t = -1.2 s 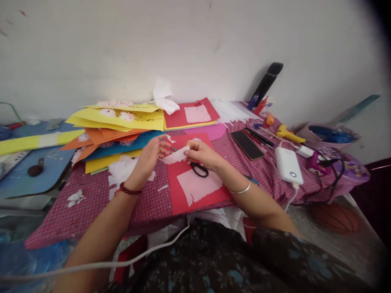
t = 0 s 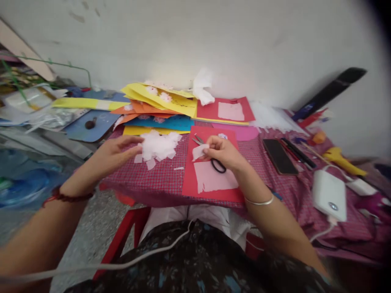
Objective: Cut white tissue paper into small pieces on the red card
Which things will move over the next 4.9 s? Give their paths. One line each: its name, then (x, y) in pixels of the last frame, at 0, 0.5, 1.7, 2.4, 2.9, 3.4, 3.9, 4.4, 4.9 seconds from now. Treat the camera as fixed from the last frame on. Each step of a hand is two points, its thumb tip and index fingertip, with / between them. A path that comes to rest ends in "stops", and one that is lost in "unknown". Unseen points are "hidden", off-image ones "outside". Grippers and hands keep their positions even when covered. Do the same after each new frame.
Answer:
black-handled scissors: (213, 160) (213, 160) (220, 149) (200, 146) (198, 147) (202, 144) (200, 152) (199, 154) (197, 154)
strip of white tissue paper: (199, 152) (205, 139) (157, 113) (177, 119) (177, 127) (173, 129) (175, 134) stops
left hand: (143, 148)/(146, 142) (205, 145)/(201, 144) (157, 117)/(152, 116) (178, 124)/(175, 126) (181, 129)/(176, 133) (175, 131)/(179, 122) (174, 125)/(174, 121) (173, 112)/(184, 127) (176, 113)/(188, 128)
right hand: (203, 150)/(210, 148) (212, 144)/(215, 143) (225, 155)/(220, 143) (201, 156)/(194, 144) (196, 156)/(193, 145) (201, 148)/(197, 142) (202, 161)/(197, 148) (200, 161)/(194, 151) (198, 160)/(192, 153)

